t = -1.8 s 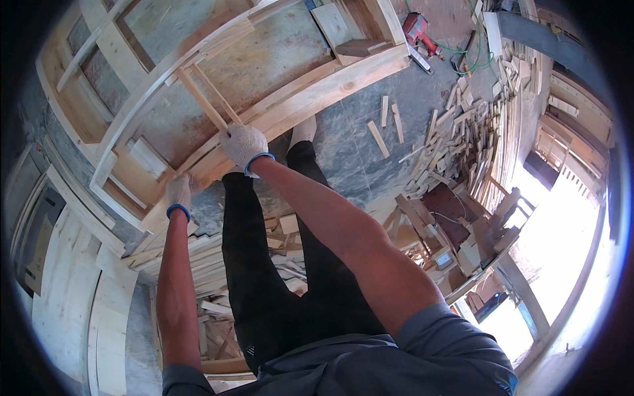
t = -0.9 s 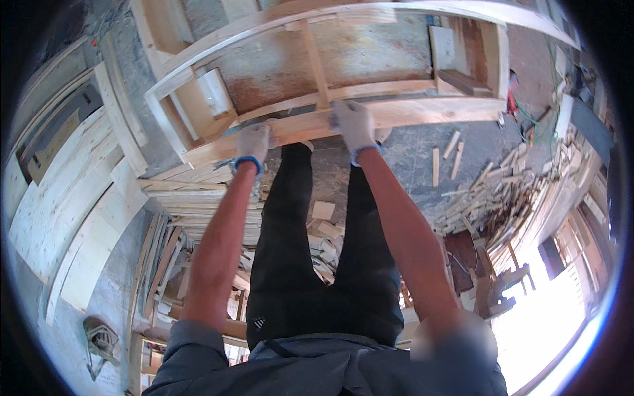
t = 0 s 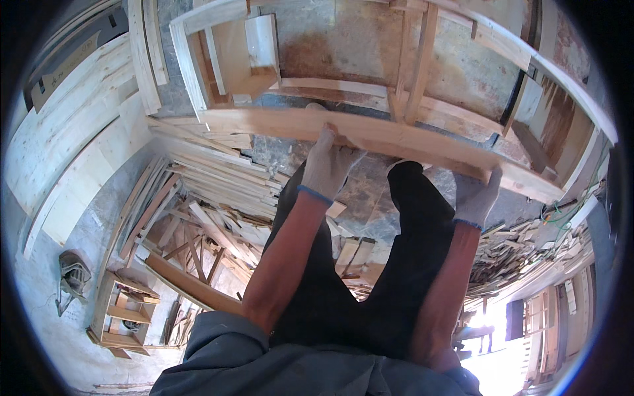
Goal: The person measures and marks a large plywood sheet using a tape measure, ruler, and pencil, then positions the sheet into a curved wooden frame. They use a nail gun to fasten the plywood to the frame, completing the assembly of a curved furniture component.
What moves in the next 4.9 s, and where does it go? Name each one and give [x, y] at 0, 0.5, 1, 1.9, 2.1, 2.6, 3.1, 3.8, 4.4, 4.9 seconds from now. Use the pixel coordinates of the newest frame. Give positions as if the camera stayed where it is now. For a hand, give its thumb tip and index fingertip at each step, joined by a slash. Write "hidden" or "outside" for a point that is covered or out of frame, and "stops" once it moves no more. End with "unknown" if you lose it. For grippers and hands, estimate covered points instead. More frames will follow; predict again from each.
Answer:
long wooden furniture frame: [406, 79] [422, 46] [421, 42] [413, 37] [415, 43] [418, 34] stops
yellow tape measure: hidden hidden hidden hidden hidden hidden hidden hidden [357, 363] [363, 350]
left hand: [322, 125]/[343, 120] [282, 68]/[279, 59] [284, 47]/[282, 56] [298, 31]/[292, 44] [307, 29]/[299, 38] [275, 81]/[280, 68] [369, 198]/[368, 196] [305, 139]/[299, 139] [418, 241]/[413, 226] [407, 283]/[401, 278]
right hand: [499, 165]/[484, 149] [526, 103]/[528, 99] [507, 95]/[507, 95] [515, 83]/[516, 86] [505, 92]/[510, 88] [394, 175]/[393, 179] [424, 248]/[419, 246] [377, 322]/[377, 317] [352, 354]/[352, 354] [354, 359]/[353, 359]

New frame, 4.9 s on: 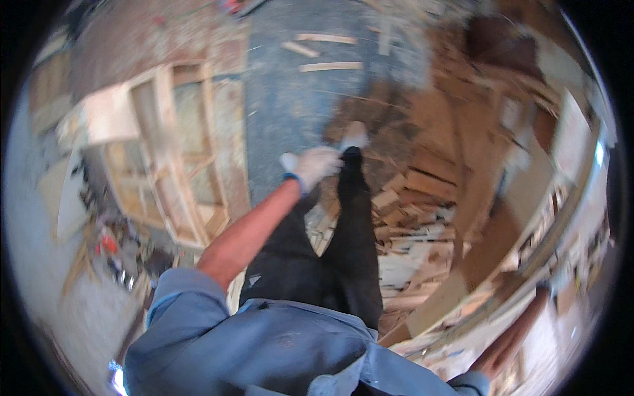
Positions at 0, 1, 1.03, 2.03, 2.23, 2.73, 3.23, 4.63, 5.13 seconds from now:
yellow tape measure: [484, 248] [298, 201] [297, 200] [243, 187] [241, 187] [235, 195] [237, 235] [226, 241] [274, 239]
left hand: [335, 152]/[343, 156] [286, 207]/[282, 192] [286, 210]/[282, 195] [250, 181]/[252, 185] [247, 183]/[249, 185] [241, 188]/[245, 190] [241, 226]/[244, 226] [233, 230]/[236, 229] [274, 237]/[280, 236]
right hand: [570, 252]/[574, 251] [284, 189]/[283, 193] [282, 188]/[280, 192] [328, 152]/[327, 161] [330, 162]/[332, 171] [323, 176]/[329, 179] [327, 170]/[334, 171] [308, 181]/[317, 180] [276, 186]/[282, 186]

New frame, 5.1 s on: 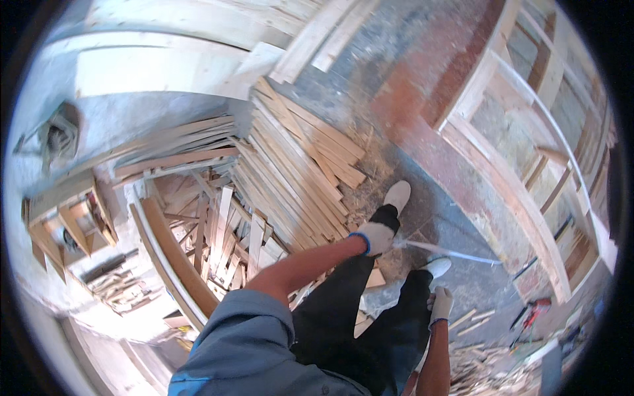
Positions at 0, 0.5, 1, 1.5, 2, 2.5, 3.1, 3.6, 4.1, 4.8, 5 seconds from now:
yellow tape measure: [392, 242] [374, 245] [355, 248] [338, 251] [357, 205] [346, 171] [267, 67] outside [245, 81] outside outside
large plywood sheet: [404, 60] [404, 60] [404, 60] [404, 60] outside outside outside outside [94, 77] outside outside
left hand: [393, 242]/[387, 238] [334, 278]/[334, 276] [321, 259]/[323, 260] [329, 242]/[332, 242] [339, 194]/[345, 195] [323, 167]/[339, 165] [263, 60]/[259, 63] [169, 19]/[176, 2] [225, 110]/[224, 92] outside outside
right hand: [439, 288]/[434, 291] [473, 285]/[473, 287] [419, 171]/[419, 179] [268, 8]/[276, 13] unknown

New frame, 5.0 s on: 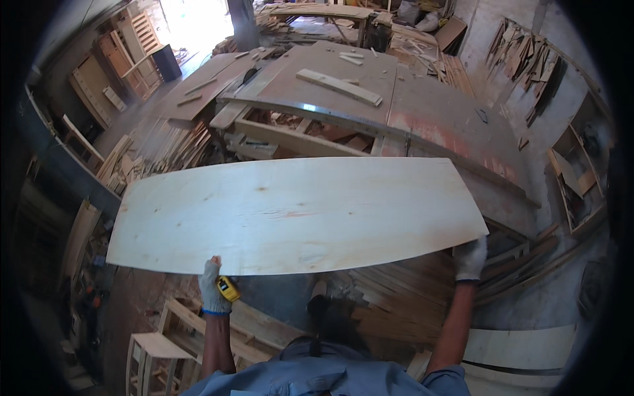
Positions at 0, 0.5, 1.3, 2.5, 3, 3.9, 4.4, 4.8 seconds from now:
yellow tape measure: [228, 289] [219, 229] [215, 156] [265, 186] [270, 192] [242, 156] [206, 136] [186, 66]
large plywood sheet: [292, 215] [265, 170] [260, 125] [252, 118] [252, 118] [258, 127] [227, 99] [219, 83]
left hand: [210, 256]/[218, 254] [204, 204]/[210, 203] [218, 140]/[221, 143] [274, 163]/[279, 173] [280, 168]/[287, 184] [232, 150]/[237, 151] [196, 129]/[200, 130] [187, 50]/[191, 54]
right hand: [480, 231]/[473, 221] [391, 164]/[382, 163] [333, 143]/[333, 145] [278, 165]/[276, 172] [274, 173]/[275, 180] [298, 96]/[305, 97] [282, 74]/[284, 82] [241, 85]/[240, 93]

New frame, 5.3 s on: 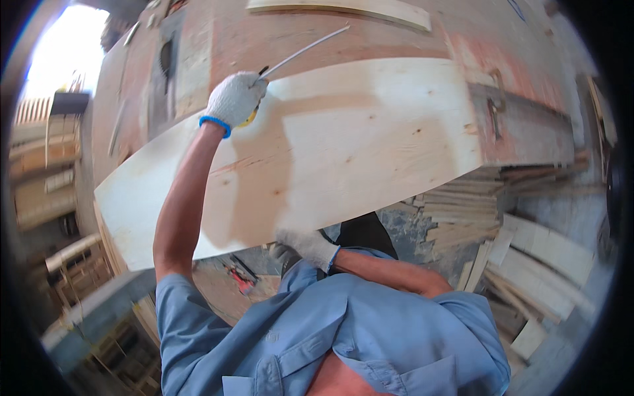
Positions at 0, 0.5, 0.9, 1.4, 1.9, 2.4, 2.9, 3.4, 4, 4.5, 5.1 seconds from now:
yellow tape measure: [248, 116] [278, 127] [248, 231] [251, 255] [254, 261] [292, 281] [267, 286] [258, 293] [253, 288] [230, 265] [262, 169]
large plywood sheet: [292, 158] [319, 154] [279, 168] [281, 169] [292, 127] stops
left hand: [262, 87]/[256, 94] [286, 106]/[284, 113] [251, 210]/[255, 215] [243, 233]/[251, 243] [257, 238]/[264, 246] [309, 259]/[307, 268] [271, 271]/[268, 271] [261, 288]/[260, 289] [257, 278]/[258, 281] [237, 248]/[237, 249] [281, 149]/[274, 159]
right hand: [275, 233]/[271, 239] [276, 213]/[270, 217] [291, 218]/[285, 224] [307, 218]/[301, 224] [300, 223]/[293, 230] [361, 228]/[357, 233] [438, 257]/[432, 259] [350, 280]/[347, 275] outside outside [376, 270]/[381, 261]

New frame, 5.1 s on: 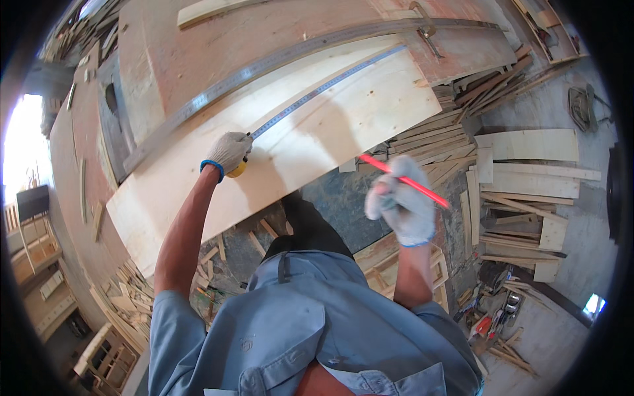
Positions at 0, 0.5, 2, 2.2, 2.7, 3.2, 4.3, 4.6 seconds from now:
yellow tape measure: [238, 166] [230, 155] [131, 209] [131, 209] [131, 209] [131, 208] [130, 208] [129, 229]
red pencil: [404, 180] [325, 147] [166, 153] [153, 163] [148, 167] [149, 168] [154, 162] [196, 171]
left hand: [250, 140]/[246, 153] [244, 127]/[239, 141] [131, 205]/[132, 211] [131, 206]/[132, 212] [131, 208]/[131, 212] [131, 209]/[131, 211] [131, 208]/[130, 212] [131, 224]/[133, 225]
right hand: [395, 188]/[396, 177] [331, 137]/[317, 145] [160, 148]/[162, 153] [145, 163]/[148, 166] [140, 170]/[145, 175] [140, 170]/[146, 174] [145, 158]/[148, 165] [190, 155]/[186, 169]

